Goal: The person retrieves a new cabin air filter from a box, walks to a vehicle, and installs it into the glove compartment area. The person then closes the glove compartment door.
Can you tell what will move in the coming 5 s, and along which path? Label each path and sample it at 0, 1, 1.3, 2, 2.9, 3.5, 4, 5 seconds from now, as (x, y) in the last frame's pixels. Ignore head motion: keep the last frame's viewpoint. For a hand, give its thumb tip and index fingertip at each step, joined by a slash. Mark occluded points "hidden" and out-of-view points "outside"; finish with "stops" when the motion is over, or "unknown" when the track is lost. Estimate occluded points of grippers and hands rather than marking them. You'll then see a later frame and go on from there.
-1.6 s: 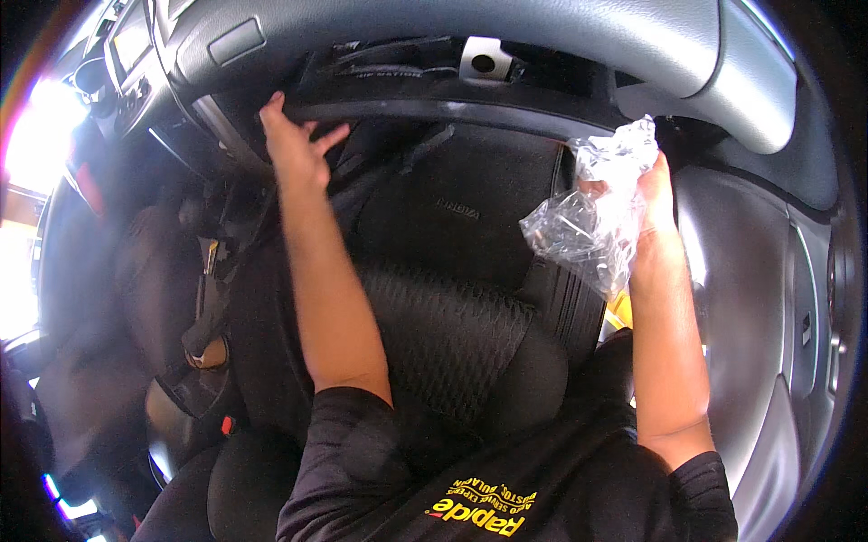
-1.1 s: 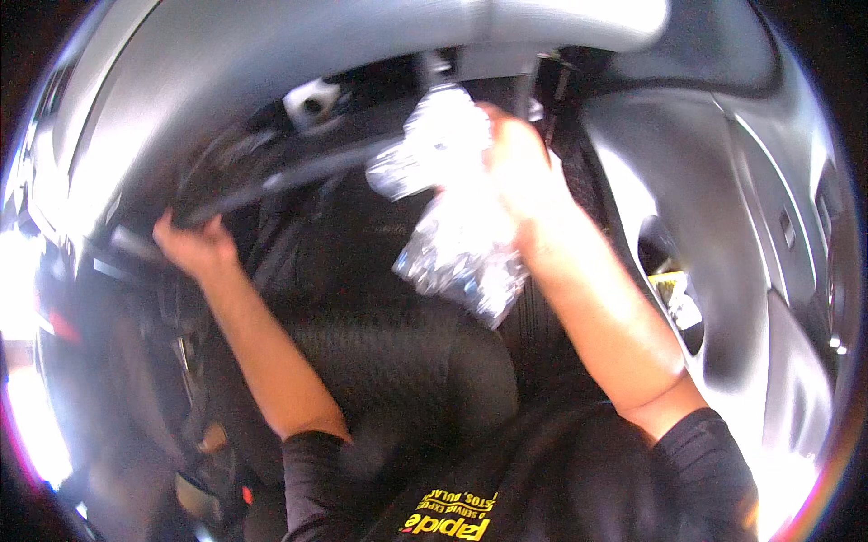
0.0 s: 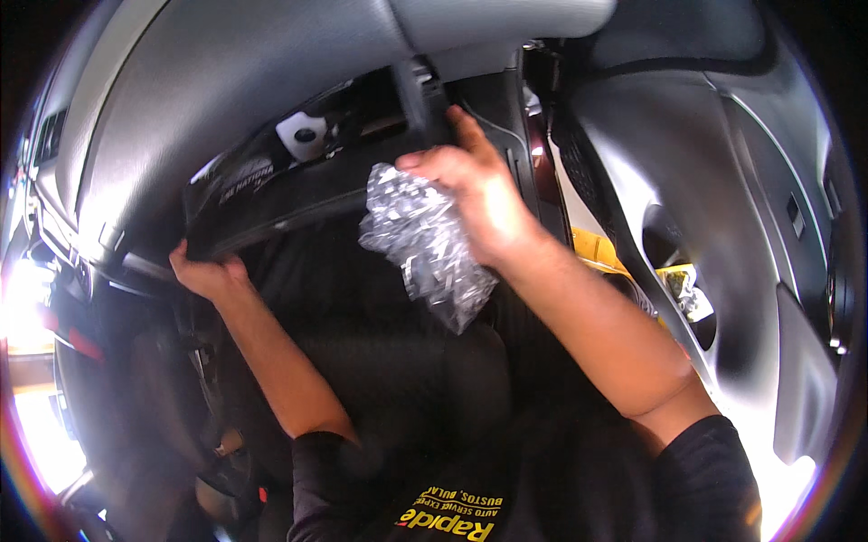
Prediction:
black glove box: (315, 173) (291, 155) (282, 167) (277, 183) (318, 141) (350, 180) (323, 186) (325, 172)
crumpled clear plastic bag: (427, 244) (419, 211) (428, 209) (540, 227) (574, 223) (507, 233) (467, 235) (451, 225)
left hand: (182, 241)/(187, 221) (176, 245)/(170, 216) (176, 238)/(177, 222) (192, 222)/(184, 223) (244, 204)/(228, 204) (239, 229)/(244, 200) (220, 232)/(229, 209) (199, 225)/(208, 204)
right hand: (413, 165)/(455, 129) (421, 116)/(398, 123) (426, 122)/(413, 127) (518, 94)/(486, 146) (511, 93)/(516, 139) (426, 145)/(455, 156) (394, 143)/(443, 140) (385, 133)/(428, 139)

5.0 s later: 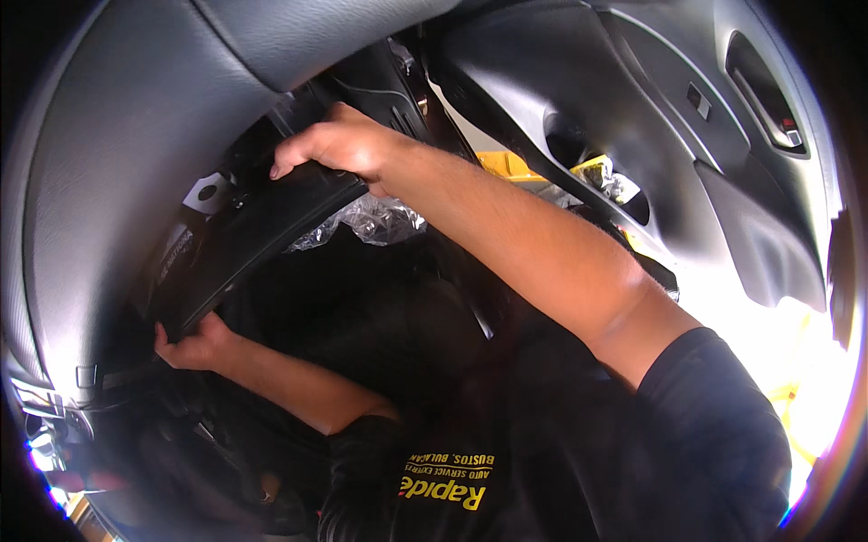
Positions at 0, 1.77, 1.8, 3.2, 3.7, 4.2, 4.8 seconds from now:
black glove box: (237, 224) (215, 205) (212, 210) (248, 226) (254, 195) (199, 238) (209, 236)
crumpled clear plastic bag: (366, 221) (368, 217) (367, 214) (363, 236) (364, 217) (372, 199) (384, 195)
left hand: (155, 326)/(152, 302) (133, 345)/(121, 308) (136, 345)/(126, 310) (247, 119)/(225, 101) (238, 107)/(216, 96) (257, 65)/(236, 57) (274, 56)/(257, 48)
right hand: (276, 173)/(314, 150) (344, 97)/(311, 104) (337, 98)/(310, 111) (297, 174)/(302, 169) (306, 157)/(290, 160) (302, 137)/(298, 141) (329, 134)/(314, 144)

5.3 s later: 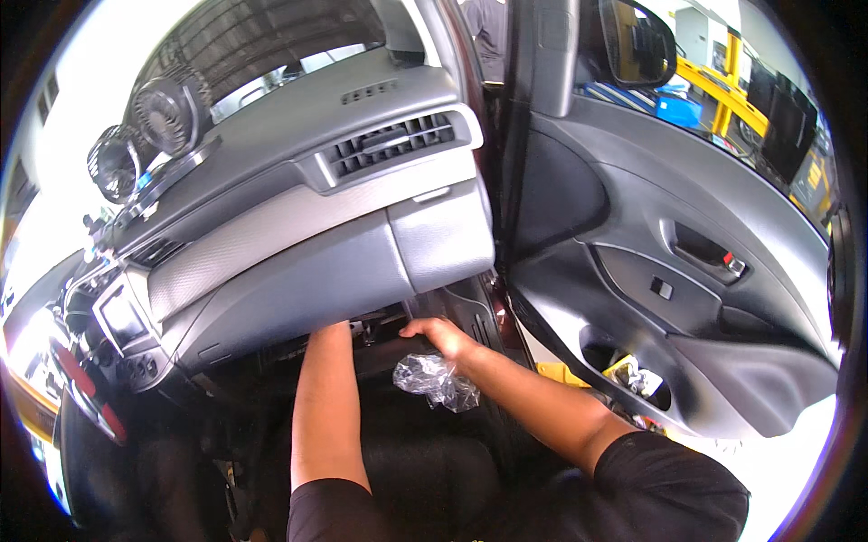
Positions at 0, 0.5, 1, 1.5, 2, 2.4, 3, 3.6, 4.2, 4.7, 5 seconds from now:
black glove box: (364, 341) (366, 334) (321, 352) (326, 350) (323, 357) (335, 356) (356, 355) (347, 360) stops
crumpled clear plastic bag: (435, 381) (437, 377) (442, 373) (445, 369) (434, 375) (445, 385) (435, 405) (430, 413) stops
small black plastic part: hidden hidden hidden hidden hidden (275, 407) (280, 411) (271, 425) hidden hidden hidden
left hand: (361, 275)/(352, 266) (366, 267)/(358, 260) (372, 267)/(365, 262) (377, 262)/(372, 260) (384, 291)/(382, 286) (268, 405)/(264, 401) (253, 382)/(265, 390) (262, 395)/(258, 404) (255, 400)/(254, 405) stops
right hand: (408, 331)/(406, 333) (409, 328)/(403, 333) (414, 321)/(404, 327) (415, 315)/(410, 321) (406, 326)/(397, 331) (400, 334)/(401, 341) (410, 353)/(439, 343) (405, 366)/(441, 338) stops

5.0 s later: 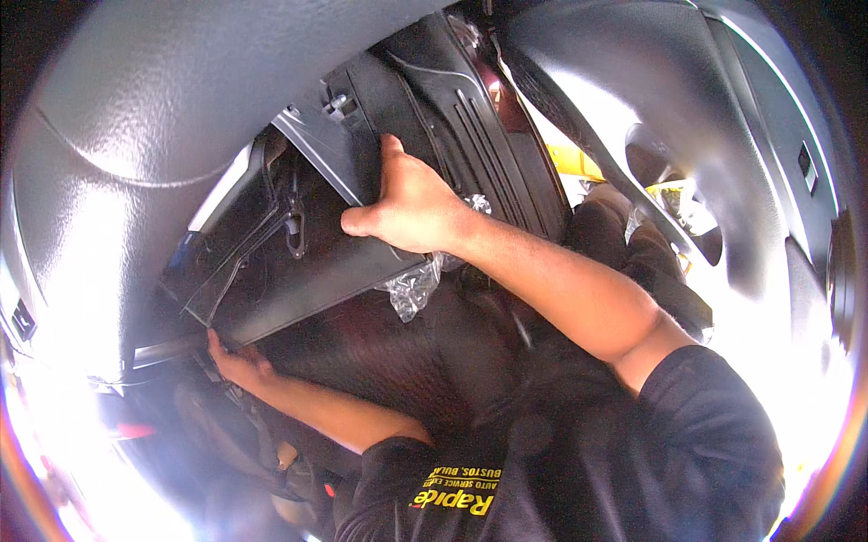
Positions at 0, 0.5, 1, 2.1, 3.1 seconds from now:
black glove box: (278, 230) (288, 227) (316, 229) (320, 223) (304, 217)
crumpled clear plastic bag: (415, 285) (424, 281) (438, 266) (440, 247) (438, 248)
left hand: (209, 332)/(215, 326) (223, 323)/(230, 320) (259, 309)/(255, 320) (278, 286)/(274, 293) (266, 284)/(266, 291)
right hand: (355, 225)/(406, 144) (375, 230)/(410, 145) (397, 225)/(413, 141) (408, 207)/(419, 128) (403, 200)/(401, 127)

